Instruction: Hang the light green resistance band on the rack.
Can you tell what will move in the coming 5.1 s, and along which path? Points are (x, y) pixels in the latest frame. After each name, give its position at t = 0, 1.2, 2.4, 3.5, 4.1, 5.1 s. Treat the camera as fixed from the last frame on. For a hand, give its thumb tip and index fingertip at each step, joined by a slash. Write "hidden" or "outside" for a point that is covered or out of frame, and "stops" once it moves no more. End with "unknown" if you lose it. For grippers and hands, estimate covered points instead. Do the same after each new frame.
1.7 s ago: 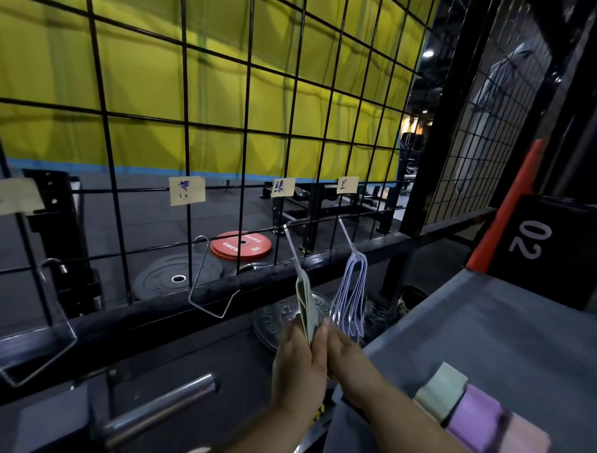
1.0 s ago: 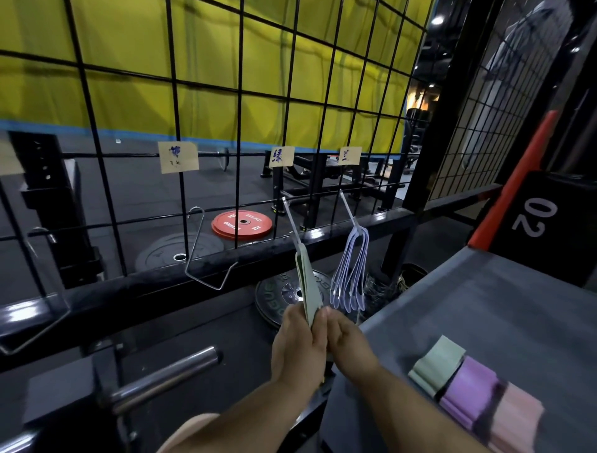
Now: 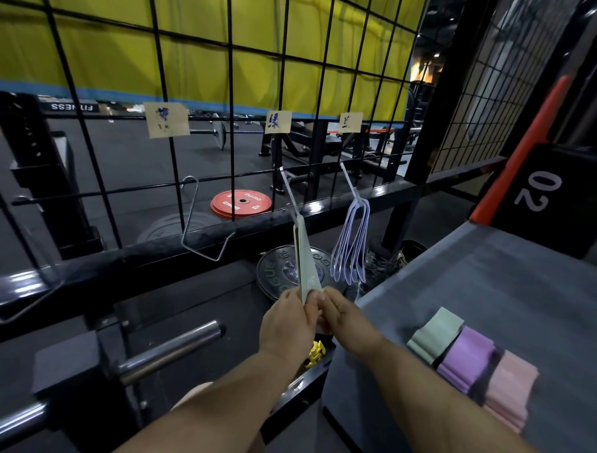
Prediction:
light green resistance band: (306, 259) (302, 264) (295, 263) (295, 263) (295, 263) hidden
light green resistance band: (437, 333) (437, 333) (422, 313) (378, 315) (350, 291) (281, 228)
left hand: (314, 287)/(310, 293) (321, 299)/(323, 318) (420, 328)/(405, 300) (388, 261)/(376, 260) (365, 239)/(346, 236) (289, 231)/(274, 225)
right hand: (315, 293)/(317, 309) (349, 307)/(351, 317) (428, 296)/(427, 307) (389, 277)/(393, 265) (349, 287)/(362, 259) (284, 203)/(281, 188)

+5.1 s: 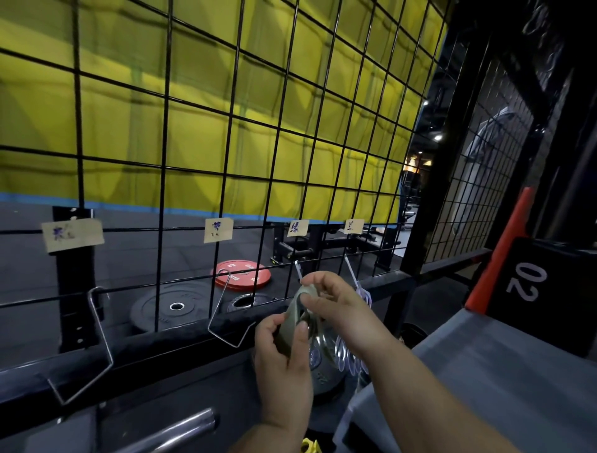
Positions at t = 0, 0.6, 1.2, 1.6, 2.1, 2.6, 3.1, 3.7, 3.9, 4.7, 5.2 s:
light green resistance band: (303, 325) (311, 325) (318, 327) (319, 341) (324, 349) (319, 343) (310, 334) (308, 329) (309, 330) (321, 364) (317, 369)
left hand: (306, 324)/(291, 316) (302, 320)/(298, 316) (305, 316)/(304, 314) (302, 320)/(308, 311) (307, 329)/(316, 305) (309, 324)/(302, 300) (309, 331)/(306, 304) (312, 335)/(306, 306) (309, 335)/(305, 308) (322, 320)/(310, 297) (314, 320)/(315, 301)
right hand: (301, 297)/(299, 283) (297, 284)/(293, 279) (314, 288)/(304, 283) (313, 289)/(305, 288) (323, 304)/(320, 307) (321, 312)/(317, 303) (316, 332)/(309, 316) (310, 324)/(298, 326) (308, 323)/(300, 335) (318, 328)/(308, 343) (312, 336)/(303, 345)

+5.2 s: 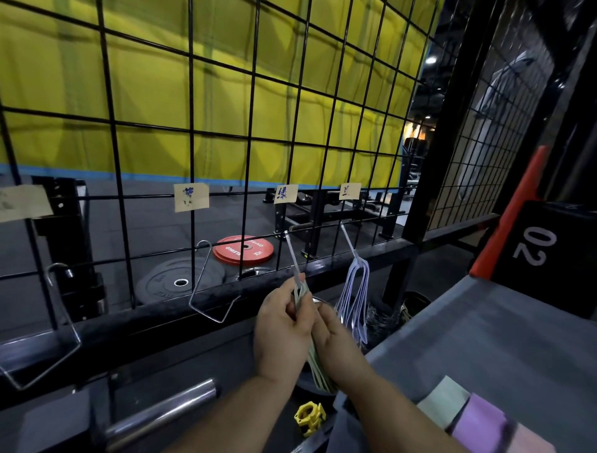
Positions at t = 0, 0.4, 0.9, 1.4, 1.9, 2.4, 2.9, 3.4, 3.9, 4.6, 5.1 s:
light green resistance band: (312, 341) (311, 332) (307, 323) (308, 324) (311, 319) (311, 322) (307, 319) (308, 323) (292, 322) stops
light green resistance band: (443, 402) (443, 402) (443, 402) (443, 402) (443, 402) (443, 402) (443, 402) (443, 402) (443, 402) (445, 395) (422, 376)
left hand: (307, 292)/(307, 272) (309, 304)/(298, 278) (320, 332)/(308, 333) (317, 336)/(312, 340) (325, 349)/(319, 341) (328, 356)/(319, 354) (314, 357)/(310, 351) (320, 364)/(314, 359) (345, 373)/(342, 393) (413, 407)/(405, 405) (420, 390)/(406, 352)
right hand: (305, 308)/(296, 317) (307, 310)/(295, 315) (317, 323)/(302, 335) (321, 342)/(307, 355) (325, 351)/(320, 369) (320, 356)/(312, 369) (317, 356)/(309, 366) (319, 353)/(313, 363) (372, 372)/(372, 385) (439, 415)/(439, 414) (422, 373)/(422, 373)

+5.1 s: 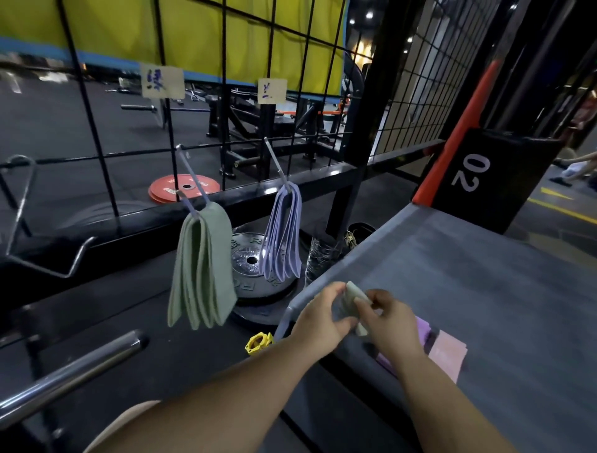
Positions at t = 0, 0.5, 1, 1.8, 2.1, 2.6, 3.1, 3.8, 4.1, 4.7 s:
light green resistance band: (354, 305) (322, 307) (297, 298) (262, 292) (220, 284) (146, 262) (144, 247) (153, 233) (185, 231) (191, 239)
left hand: (354, 316)/(343, 281) (348, 301)/(329, 263) (325, 276)/(301, 269) (275, 265)/(258, 253) (231, 262)/(219, 251) (172, 227)/(157, 218) (168, 215)/(161, 213) (162, 209)/(165, 196) (191, 198)/(183, 196) (190, 225)/(199, 210)
right hand: (357, 299)/(357, 299) (334, 265)/(340, 283) (308, 251)/(321, 272) (275, 247)/(282, 240) (250, 245)/(253, 230) (178, 213)/(178, 200) (158, 194)/(158, 182) (168, 186)/(169, 170) (194, 176)/(190, 166) (201, 187)/(192, 179)

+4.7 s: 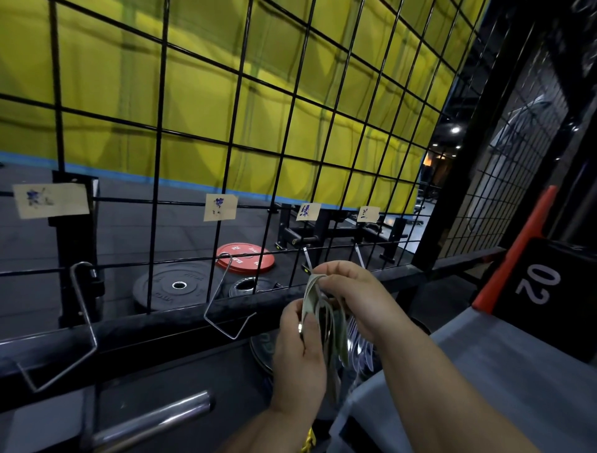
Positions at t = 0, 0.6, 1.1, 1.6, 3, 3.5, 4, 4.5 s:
light green resistance band: (326, 327) (324, 334) (325, 342) (327, 348) (326, 355) (324, 355) (318, 344) (321, 346)
left hand: (310, 311)/(318, 301) (303, 326)/(305, 289) (314, 332)/(313, 294) (312, 321)/(315, 295) (323, 336)/(307, 290) (326, 352)/(323, 309) (321, 348)/(309, 331) (319, 323)/(316, 319)
right hand: (318, 282)/(311, 275) (319, 289)/(309, 283) (323, 290)/(317, 294) (330, 297)/(337, 303) (329, 326)/(333, 339) (325, 298)/(318, 304) (322, 308)/(307, 313) (316, 317)/(308, 330)

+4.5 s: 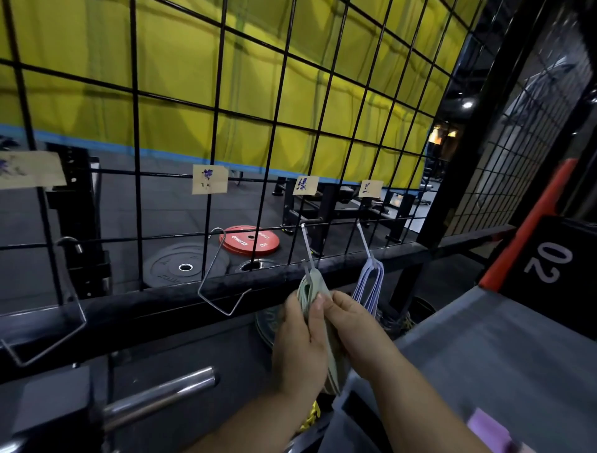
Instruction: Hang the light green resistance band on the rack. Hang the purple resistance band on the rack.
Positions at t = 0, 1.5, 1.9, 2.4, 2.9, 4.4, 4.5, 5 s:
light green resistance band: (320, 322) (318, 312) (318, 311) (317, 315) (315, 315) (286, 311) stops
purple resistance band: (488, 431) (488, 431) (488, 431) (488, 431) (488, 431) (488, 431) (501, 448) (495, 433)
left hand: (317, 299)/(315, 296) (328, 347)/(317, 347) (325, 354)/(318, 348) (324, 360)/(319, 358) (324, 362)/(318, 352) (454, 451)/(449, 442) (455, 447)/(452, 442) (470, 398)/(473, 401)
right hand: (315, 294)/(307, 307) (330, 354)/(320, 366) (328, 360)/(316, 360) (328, 361)/(313, 355) (327, 360)/(313, 353) outside/(475, 451) outside/(474, 450) (483, 432)/(491, 427)

